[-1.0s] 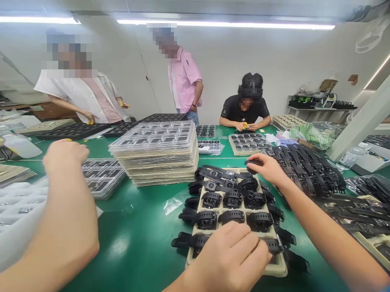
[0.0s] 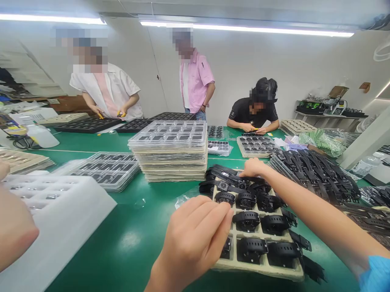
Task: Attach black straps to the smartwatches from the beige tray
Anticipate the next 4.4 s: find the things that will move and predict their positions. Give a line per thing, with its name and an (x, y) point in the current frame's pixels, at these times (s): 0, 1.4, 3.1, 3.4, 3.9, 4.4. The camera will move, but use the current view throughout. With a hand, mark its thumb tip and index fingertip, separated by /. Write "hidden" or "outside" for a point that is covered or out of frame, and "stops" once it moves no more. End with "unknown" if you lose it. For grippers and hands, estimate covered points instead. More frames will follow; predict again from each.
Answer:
black smartwatch with strap: (241, 176) (283, 217) (276, 234) (261, 220) (270, 222) (273, 223)
left hand: (225, 211)/(234, 217) (259, 212)/(265, 224) (281, 229)/(275, 210) (255, 208)/(259, 199) (278, 226)/(279, 209) (281, 229)/(278, 210)
right hand: (237, 169)/(238, 164) (300, 214)/(286, 221) (303, 239)/(272, 225) (278, 215)/(269, 230) (272, 208)/(259, 205) (278, 204)/(265, 195)

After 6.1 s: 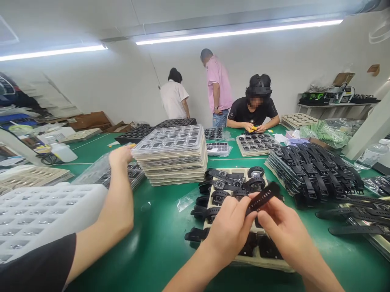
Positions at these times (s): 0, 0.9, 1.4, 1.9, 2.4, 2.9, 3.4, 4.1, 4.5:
black smartwatch with strap: (250, 221) (253, 226) (250, 225) (248, 224) (257, 216) (263, 218) (264, 217) (262, 216) (262, 214)
left hand: (252, 215)/(255, 197) (250, 221)/(261, 214) (246, 214)/(251, 211) (241, 213)/(252, 204) (259, 222)/(260, 211) (262, 227)/(259, 213) (263, 227)/(261, 212) (260, 221)/(259, 208) (262, 223)/(261, 209)
right hand: (254, 207)/(247, 200) (259, 209)/(256, 227) (252, 221)/(246, 207) (243, 229)/(238, 217) (263, 215)/(259, 215) (282, 216)/(291, 192) (286, 212)/(271, 218) (269, 212)/(258, 203) (271, 211)/(264, 211)

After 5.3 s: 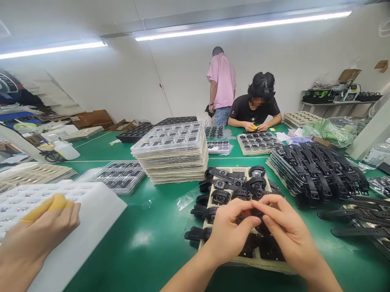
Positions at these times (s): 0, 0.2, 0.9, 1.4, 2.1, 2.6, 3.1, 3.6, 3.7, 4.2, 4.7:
black smartwatch with strap: (260, 217) (262, 219) (271, 222) (272, 199) (239, 173) (238, 173) hidden hidden hidden (232, 181) (232, 181)
black smartwatch with strap: (238, 183) (238, 183) (238, 183) (238, 183) (238, 183) (238, 183) (240, 180) (233, 182) (232, 181) (252, 164) (250, 209)
left hand: (257, 219)/(261, 209) (258, 219)/(263, 214) (256, 225)/(261, 220) (229, 206)/(234, 213) (190, 195)/(195, 202) (194, 197)/(198, 204) (195, 197)/(199, 205) (195, 200)/(201, 208) (197, 203)/(204, 211) (199, 188)/(211, 195) (224, 206)/(230, 195)
right hand: (263, 216)/(250, 203) (264, 216)/(254, 208) (257, 218)/(259, 215) (268, 189)/(266, 185) (230, 175)/(231, 172) (231, 176)/(233, 172) (237, 174)/(235, 170) (231, 184)/(233, 180) (232, 186)/(234, 182) (245, 164)/(235, 159) (265, 227)/(261, 222)

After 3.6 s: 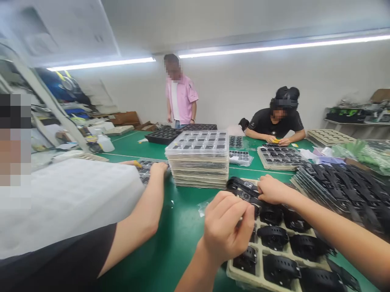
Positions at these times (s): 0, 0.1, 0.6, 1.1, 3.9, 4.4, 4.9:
black smartwatch with strap: (257, 194) (256, 193) (294, 179) (296, 227) (263, 210) (272, 222) (282, 235)
left hand: (246, 207)/(255, 216) (249, 210)/(256, 219) (247, 195)/(254, 205) (278, 218)/(278, 208) (255, 197)/(265, 201) unknown
right hand: (257, 196)/(259, 192) (258, 198)/(260, 195) (290, 177)/(279, 171) (329, 250)/(321, 244) unknown

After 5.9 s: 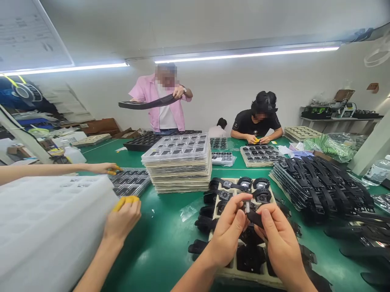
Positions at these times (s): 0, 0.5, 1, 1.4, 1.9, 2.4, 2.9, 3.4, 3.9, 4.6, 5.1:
black smartwatch with strap: (249, 214) (253, 217) (253, 219) (259, 221) (257, 223) (250, 247) (256, 246) (251, 217) (258, 222) (252, 226) (248, 229)
left hand: (242, 210)/(253, 201) (253, 217)/(260, 208) (259, 225)/(261, 211) (262, 228)/(266, 211) (263, 228)/(268, 213) (257, 214)/(268, 228) (259, 219)/(272, 235) (255, 219)/(257, 209) (255, 228)/(265, 218) (251, 225)/(261, 218) (242, 205)/(243, 218)
right hand: (263, 207)/(256, 217) (259, 204)/(254, 212) (263, 207)/(255, 221) (266, 201)/(261, 213) (268, 203)/(253, 202) (260, 183)/(260, 194) (265, 178)/(264, 186) (270, 199)/(259, 189) (269, 208)/(261, 207) (258, 226)/(249, 209) (252, 232)/(248, 208)

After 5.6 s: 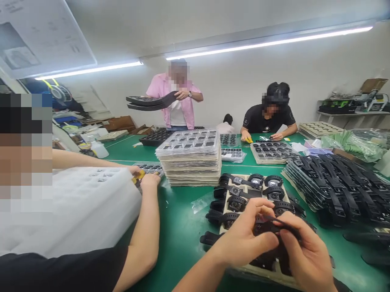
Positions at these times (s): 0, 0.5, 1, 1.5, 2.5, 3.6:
black smartwatch with strap: (269, 231) (274, 229) (282, 230) (284, 231) (275, 216) (284, 226)
left hand: (283, 242)/(277, 215) (286, 240)/(283, 224) (286, 241)/(285, 224) (285, 239)/(281, 221) (276, 226)/(272, 213) (278, 230)/(284, 214)
right hand: (279, 228)/(270, 226) (290, 227)/(283, 226) (291, 236)/(279, 214) (294, 228)/(283, 226) (286, 223)/(279, 220) (285, 223)/(284, 219)

